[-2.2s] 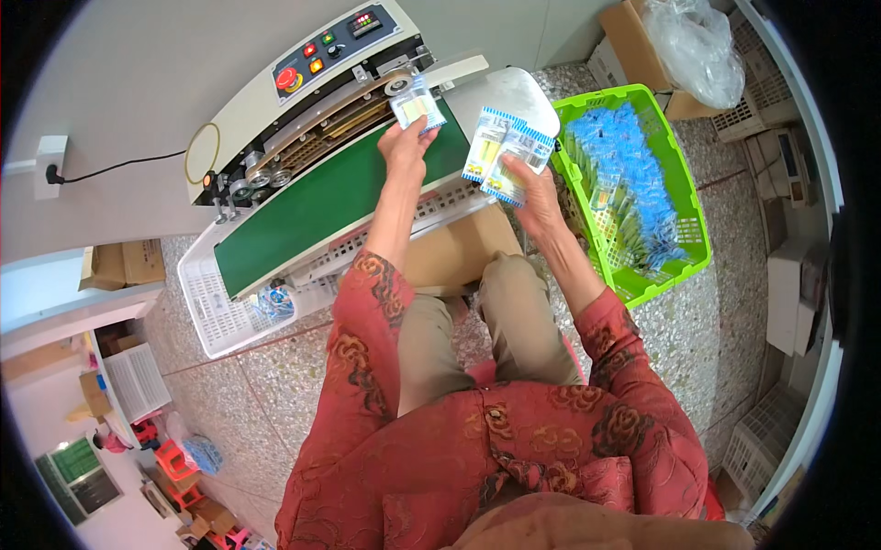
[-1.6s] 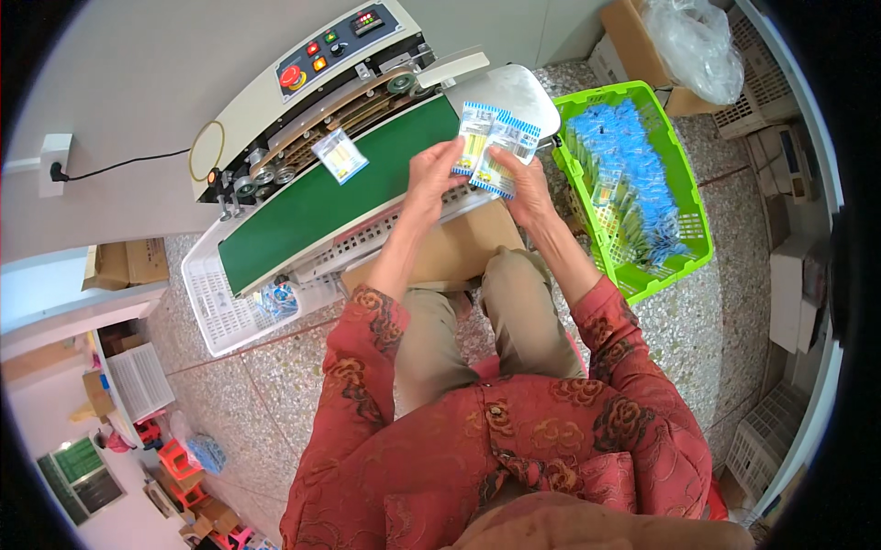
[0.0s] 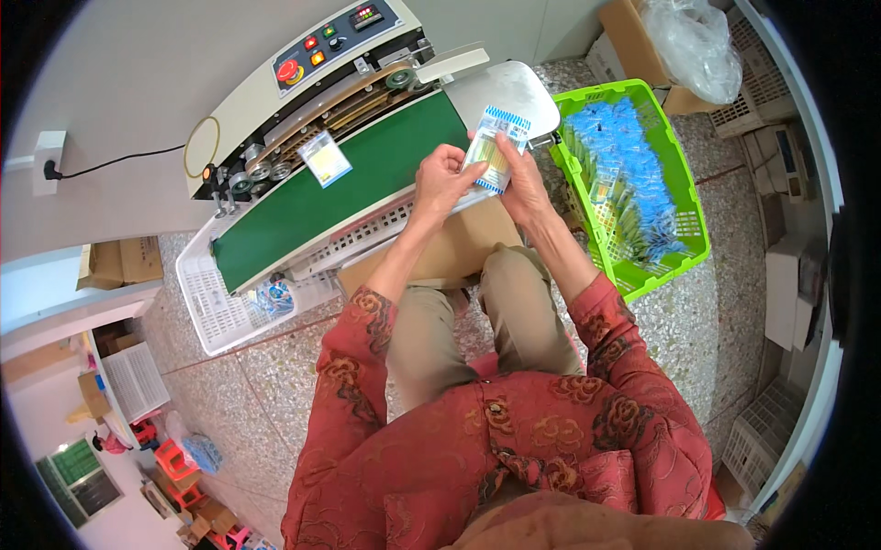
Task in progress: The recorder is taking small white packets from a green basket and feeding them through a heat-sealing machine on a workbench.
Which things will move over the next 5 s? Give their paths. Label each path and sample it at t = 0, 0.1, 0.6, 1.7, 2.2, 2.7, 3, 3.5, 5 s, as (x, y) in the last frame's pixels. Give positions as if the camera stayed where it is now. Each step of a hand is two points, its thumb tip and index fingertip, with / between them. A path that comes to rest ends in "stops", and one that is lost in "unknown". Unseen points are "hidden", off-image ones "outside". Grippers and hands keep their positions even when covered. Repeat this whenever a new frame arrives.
small white packet with blue edges: (494, 150) (496, 149) (482, 144) (430, 97) (361, 134) (361, 134) (361, 134) (361, 134) hidden
small white packet with blue edges: hidden hidden hidden (513, 146) (490, 147) (493, 141) (463, 118) (439, 95) (305, 186)
small white packet with blue edges: hidden hidden hidden hidden hidden hidden (510, 131) (499, 128) (410, 102)
left hand: (478, 160)/(467, 162) (481, 162)/(469, 162) (449, 147)/(454, 152) (428, 107)/(431, 105) (386, 133)/(400, 138) (475, 145)/(478, 150) (454, 134)/(455, 137) (451, 107)/(446, 105) (408, 204)/(414, 197)
right hand: (501, 135)/(483, 132) (510, 131)/(485, 130) (529, 129)/(494, 119) (519, 142)/(508, 129) (497, 140)/(483, 129) (486, 144)/(481, 135) (494, 136)/(490, 133) (501, 132)/(496, 128) (419, 107)/(420, 112)

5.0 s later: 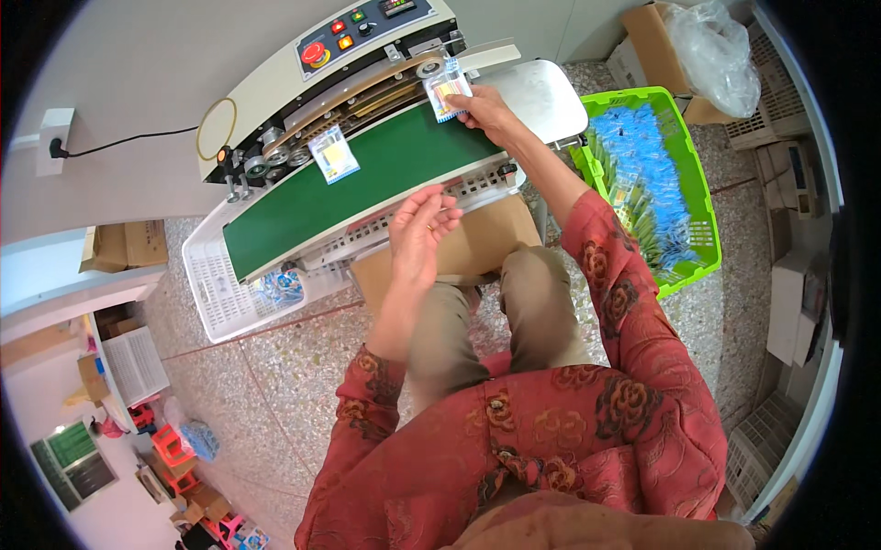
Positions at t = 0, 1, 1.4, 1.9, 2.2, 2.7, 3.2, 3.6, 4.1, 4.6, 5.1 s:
small white packet with blue edges: (447, 92) (417, 151) (417, 151) (417, 151) hidden hidden hidden hidden hidden hidden hidden
stack of white and blue packets: hidden (615, 186) (615, 186) (617, 185) (615, 191) (611, 183) (588, 214) (537, 162) (477, 130) (474, 134) (489, 139)
small white packet with blue edges: hidden hidden hidden hidden hidden hidden hidden hidden (527, 110) (525, 97) (470, 83)
left hand: (433, 197)/(439, 190) (442, 207)/(447, 199) (437, 209)/(441, 201) (440, 207)/(444, 199) (438, 207)/(443, 198) (454, 213)/(455, 203) (586, 219)/(573, 175) (535, 171)/(535, 157) (490, 138)/(479, 122) (490, 143)/(476, 128) (504, 150)/(493, 137)
right hand: (445, 99)/(445, 105) (628, 201)/(636, 181) (622, 178)/(622, 157) (623, 191)/(621, 176) (618, 203)/(610, 186) (617, 194)/(617, 175) (592, 217)/(580, 187) (559, 118)/(540, 114) (537, 125)/(524, 113) (527, 110)/(523, 101) (473, 93)/(472, 94)

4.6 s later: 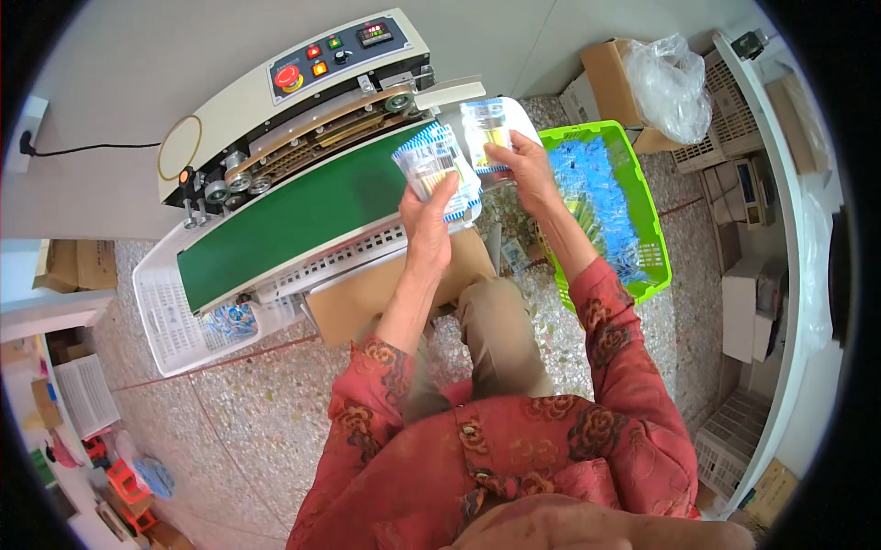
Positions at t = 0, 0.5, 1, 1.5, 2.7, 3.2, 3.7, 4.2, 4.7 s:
stack of white and blue packets: (436, 169) (450, 175) (420, 164) (419, 156) (415, 159) (451, 172) (454, 176) (422, 166) (417, 163)
small white packet with blue edges: (487, 133) (433, 118) (378, 138) (378, 138) (378, 138) hidden hidden hidden hidden
small white packet with blue edges: hidden hidden hidden hidden (464, 142) (464, 115) (407, 127) (330, 165) (330, 165)
left hand: (453, 179)/(439, 163) (466, 185)/(455, 172) (434, 171)/(423, 159) (433, 163)/(422, 153) (442, 166)/(418, 150) (458, 174)/(448, 161) (460, 177)/(457, 163) (437, 166)/(419, 154) (435, 166)/(426, 153)
right hand: (487, 146)/(483, 137) (434, 129)/(432, 129) (425, 131)/(421, 126) (447, 183)/(453, 162) (458, 168)/(456, 156) (460, 135)/(456, 129) (409, 135)/(409, 136) (462, 163)/(463, 149) (469, 157)/(470, 152)

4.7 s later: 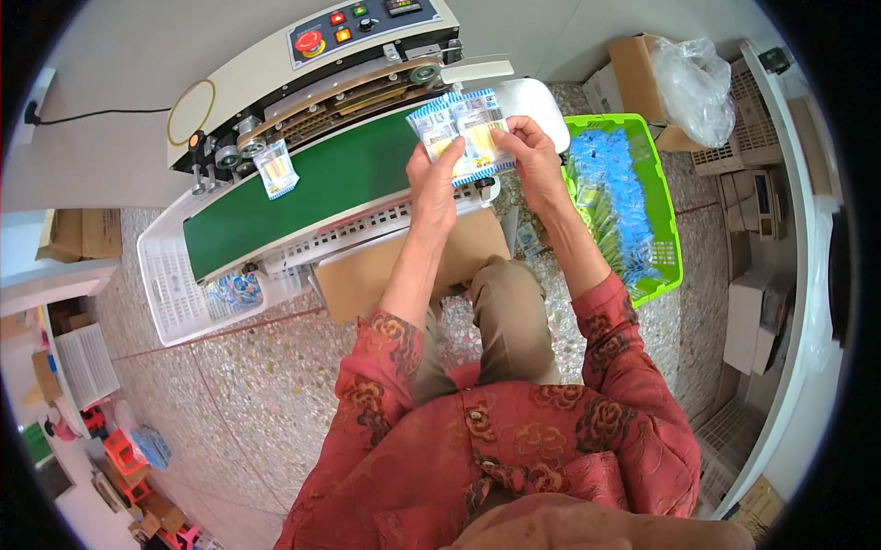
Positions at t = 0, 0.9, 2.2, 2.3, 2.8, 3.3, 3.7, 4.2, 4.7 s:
stack of white and blue packets: (440, 137) (433, 138) (430, 141) (424, 142) (423, 141) (422, 140) (450, 139) (437, 133) (422, 132)
small white packet with blue edges: (482, 129) (449, 94) (254, 179) (254, 179) (254, 179) hidden hidden hidden hidden
small white packet with blue edges: hidden hidden (463, 114) (481, 103) (448, 97) (361, 127) stops
left hand: (460, 141)/(451, 128) (444, 142)/(431, 131) (443, 142)/(428, 126) (436, 143)/(421, 129) (433, 141)/(418, 127) (432, 139)/(420, 128) (458, 144)/(451, 129) (443, 134)/(437, 122) (446, 136)/(432, 121)
right hand: (496, 135)/(496, 130) (451, 97)/(446, 98) (481, 127)/(474, 124) (487, 114)/(480, 114) (455, 101)/(451, 104) (463, 124)/(460, 118) (472, 131)/(471, 125) (453, 165)/(464, 138) (474, 142)/(473, 133)

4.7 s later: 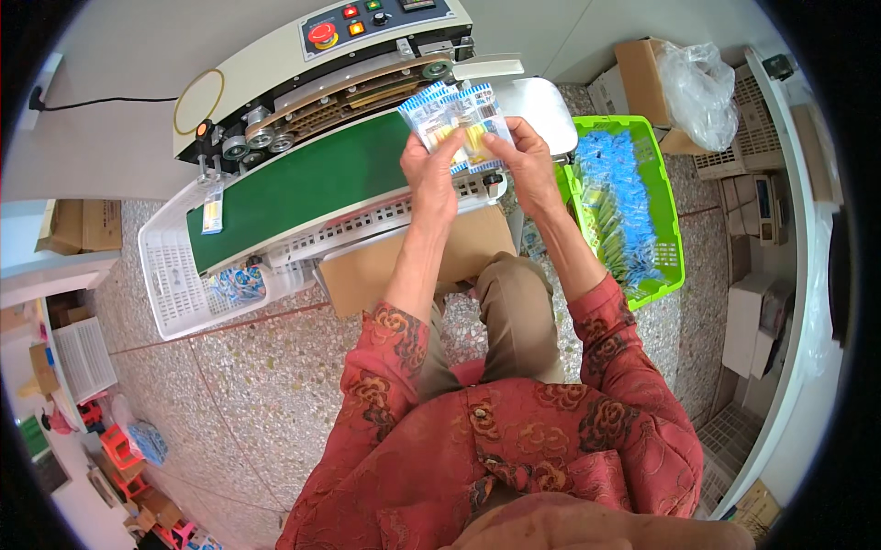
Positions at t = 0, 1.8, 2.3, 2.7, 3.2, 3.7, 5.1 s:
stack of white and blue packets: (435, 126) (462, 125) (436, 128) (425, 129) (431, 129) (491, 90) (435, 134)
small white packet with blue edges: (480, 126) (326, 141) (326, 141) (326, 141) (326, 141) hidden hidden
small white packet with blue edges: hidden (490, 129) (496, 95) (458, 90) (316, 173) stops
left hand: (459, 131)/(445, 116) (468, 133)/(458, 124) (440, 129)/(431, 120) (437, 129)/(430, 120) (425, 124)/(429, 120) (452, 127)/(455, 122) (461, 142)/(463, 140)
right hand: (486, 138)/(486, 129) (488, 115)/(489, 111) (488, 103)/(481, 103) (460, 94)/(456, 99) (468, 115)/(460, 113) (490, 101)/(485, 100) (597, 210)/(601, 195)

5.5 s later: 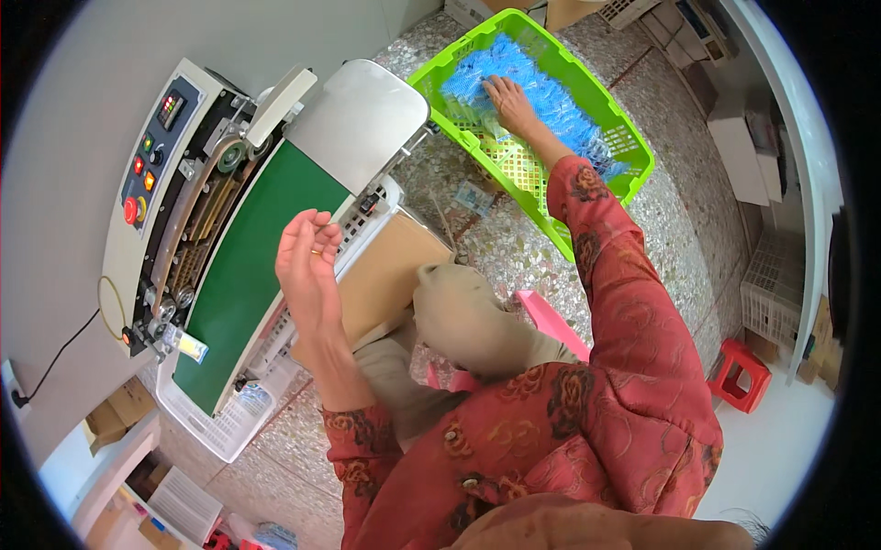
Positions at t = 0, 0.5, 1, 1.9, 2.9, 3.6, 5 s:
stack of white and blue packets: (489, 104) (491, 109) (482, 112) (516, 413) (456, 487) (463, 441) (421, 277)
right hand: (499, 103)/(485, 84) (500, 114)/(487, 101) (492, 125)/(480, 124) (516, 378)/(491, 342) (467, 453)/(433, 405) (459, 407)/(435, 371) (415, 254)/(414, 216)

